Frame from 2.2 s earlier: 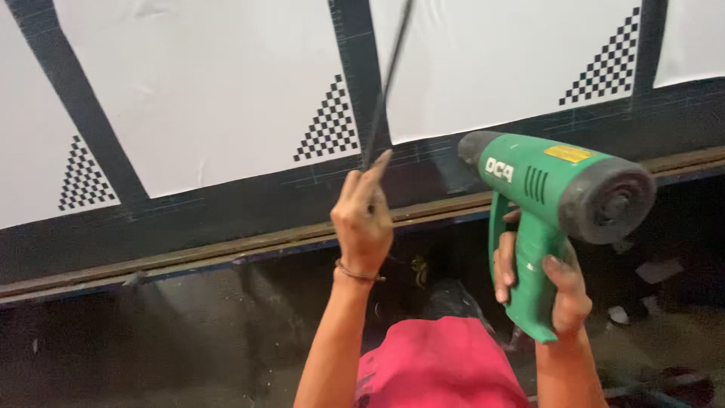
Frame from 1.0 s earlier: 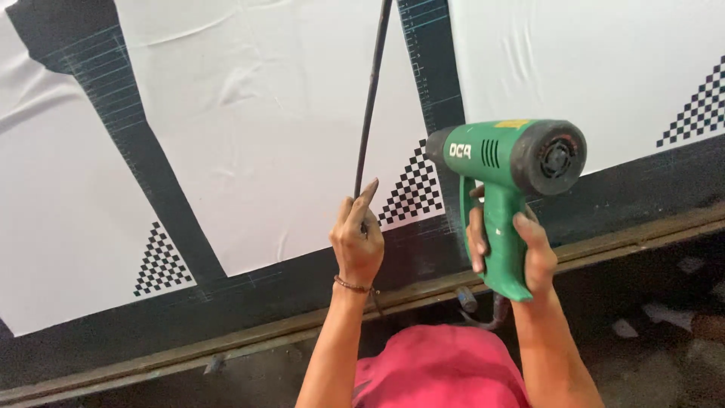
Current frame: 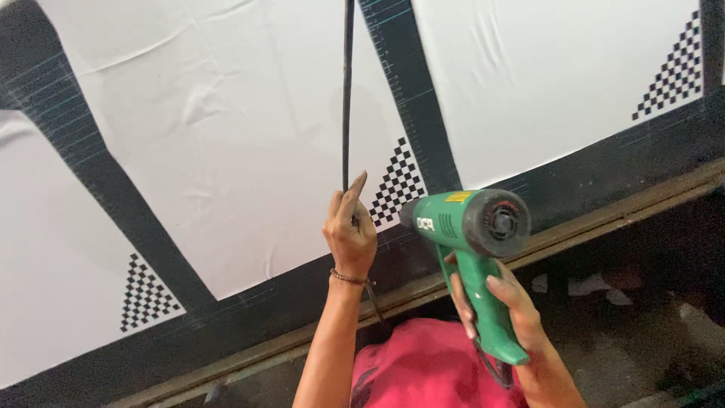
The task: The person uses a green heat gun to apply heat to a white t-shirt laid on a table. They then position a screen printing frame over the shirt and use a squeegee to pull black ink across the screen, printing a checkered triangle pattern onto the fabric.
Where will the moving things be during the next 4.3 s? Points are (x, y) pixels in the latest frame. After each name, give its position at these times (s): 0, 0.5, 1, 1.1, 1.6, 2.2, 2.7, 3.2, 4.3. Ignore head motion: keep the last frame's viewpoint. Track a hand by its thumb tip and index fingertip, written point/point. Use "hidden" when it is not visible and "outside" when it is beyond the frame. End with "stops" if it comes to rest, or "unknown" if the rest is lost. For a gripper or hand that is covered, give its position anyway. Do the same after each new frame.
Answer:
green heat gun: (469, 245) (459, 242) (481, 222) (463, 222) (472, 202) (471, 178) (470, 171) (427, 240) (476, 179)
right hand: (489, 280)/(444, 265) (482, 277)/(440, 261) (495, 259)/(453, 242) (483, 259)/(438, 244) (488, 240)/(445, 226) (492, 220)/(441, 194) (491, 210)/(439, 188) (450, 273)/(409, 264) (493, 218)/(444, 195)

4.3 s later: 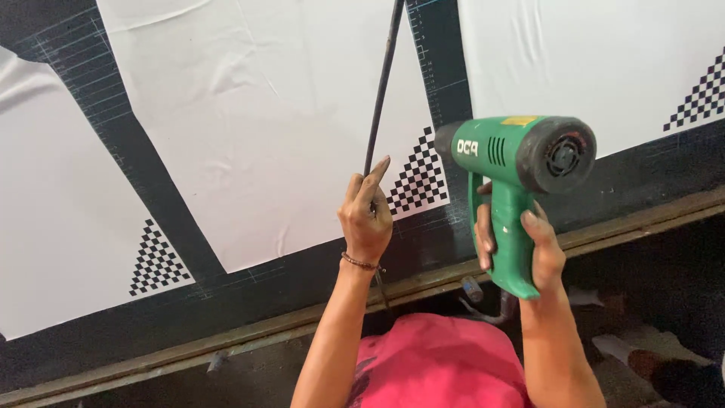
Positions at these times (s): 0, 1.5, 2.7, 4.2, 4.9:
green heat gun: (511, 173) (413, 290) outside outside outside
black power cord: (378, 104) (333, 192) outside outside outside
left hand: (371, 185)/(391, 160) (321, 265)/(339, 246) outside outside outside
right hand: (526, 214)/(475, 187) (421, 336)/(387, 310) outside outside outside

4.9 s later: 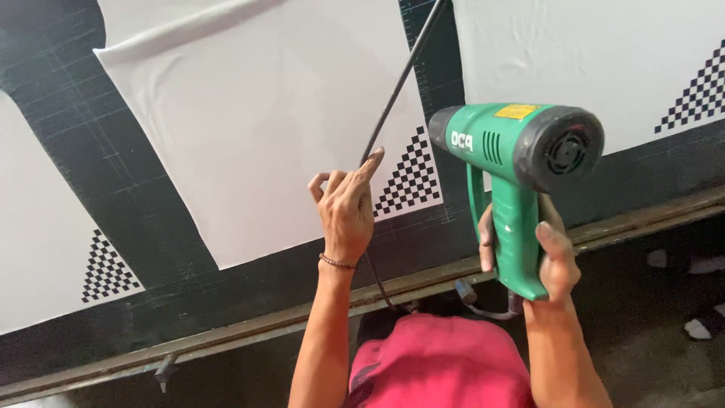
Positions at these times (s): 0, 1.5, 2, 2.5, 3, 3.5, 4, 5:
green heat gun: (513, 172) (472, 235) (520, 215) (524, 155) (524, 217) (494, 227) (498, 196) (521, 216)
black power cord: (391, 102) (397, 106) (414, 103) (413, 100) (426, 101) (422, 104) (415, 109) (417, 103)
left hand: (363, 178)/(380, 151) (364, 179)/(386, 152) (383, 176)/(401, 150) (386, 178)/(405, 151) (397, 173)/(414, 151) (390, 180)/(413, 154) (388, 184)/(406, 158) (388, 178)/(406, 154)
right hand: (544, 228)/(500, 179) (511, 273)/(470, 249) (555, 257)/(515, 235) (562, 208)/(513, 167) (558, 258)/(518, 234) (537, 266)/(489, 253) (541, 242)/(492, 207) (550, 257)/(516, 231)

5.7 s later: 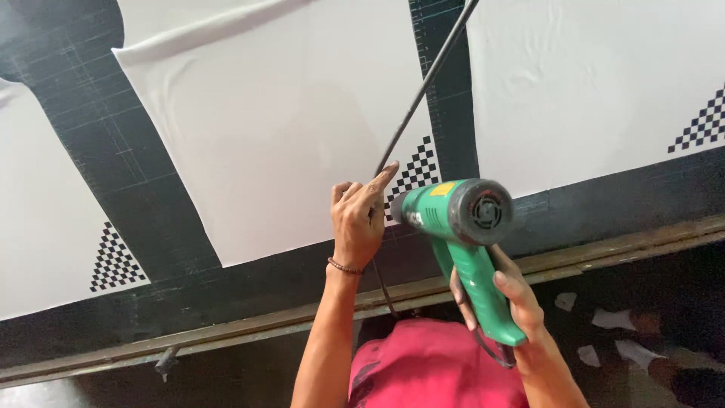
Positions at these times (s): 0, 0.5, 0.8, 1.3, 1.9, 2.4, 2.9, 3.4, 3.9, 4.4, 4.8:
green heat gun: (460, 233) (515, 168) (507, 212) (481, 236) (437, 321) (375, 377) (260, 379) (151, 327) (113, 300) (135, 335) outside
black power cord: (408, 116) (412, 110) (415, 111) (409, 136) (371, 223) (307, 319) (204, 351) (114, 352) (87, 353) (56, 362) (178, 317)
left hand: (375, 192)/(394, 167) (382, 188)/(399, 163) (381, 189)/(400, 163) (374, 210)/(395, 188) (340, 285)/(347, 270) (287, 374)/(290, 370) (182, 396)/(182, 406) (89, 392)/(84, 405) (60, 384)/(57, 389) (31, 400)/outside (148, 364)/(158, 361)
right hand: (495, 275)/(457, 248) (547, 222)/(503, 178) (540, 258)/(502, 235) (508, 283)/(478, 257) (463, 382)/(436, 318) outside/(377, 372) outside/(265, 376) (167, 366)/(158, 333) (125, 339)/(121, 313) (134, 376)/(136, 345) outside

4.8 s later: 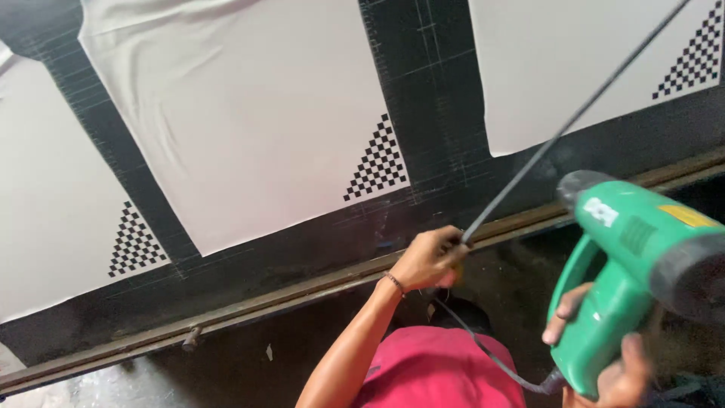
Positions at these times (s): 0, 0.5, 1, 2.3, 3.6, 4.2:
green heat gun: (637, 258) (662, 280) (544, 234) (449, 192) (418, 207) (422, 202)
black power cord: (511, 186) (539, 196) (594, 172) hidden hidden hidden
left hand: (466, 249)/(468, 249) (501, 251)/(504, 243) (507, 249)/(511, 219) (345, 212)/(338, 191) (347, 216)/(342, 196) (348, 218)/(344, 199)
right hand: (636, 337)/(619, 287) (659, 392)/(577, 335) (590, 309)/(520, 301) (474, 230)/(443, 215) (446, 243)/(418, 208) (449, 237)/(420, 228)

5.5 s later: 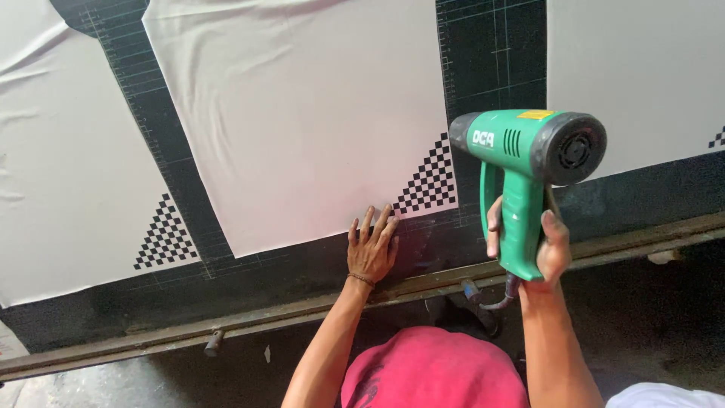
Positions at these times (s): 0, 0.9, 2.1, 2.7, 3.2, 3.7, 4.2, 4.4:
green heat gun: (524, 167) (479, 243) (216, 297) (91, 322) (87, 318) (102, 259) (81, 278) (71, 298)
left hand: (396, 236)/(398, 218) (374, 242)/(375, 221) (180, 254)/(171, 238) (117, 278)/(101, 264) (133, 282)/(121, 270) stops
right hand: (555, 213)/(499, 189) (503, 297)/(466, 256) (221, 352)/(219, 317) (88, 370)/(92, 370) (87, 362)/(90, 364) (108, 312)/(105, 289) (88, 325)/(82, 317) (79, 345)/(72, 346)

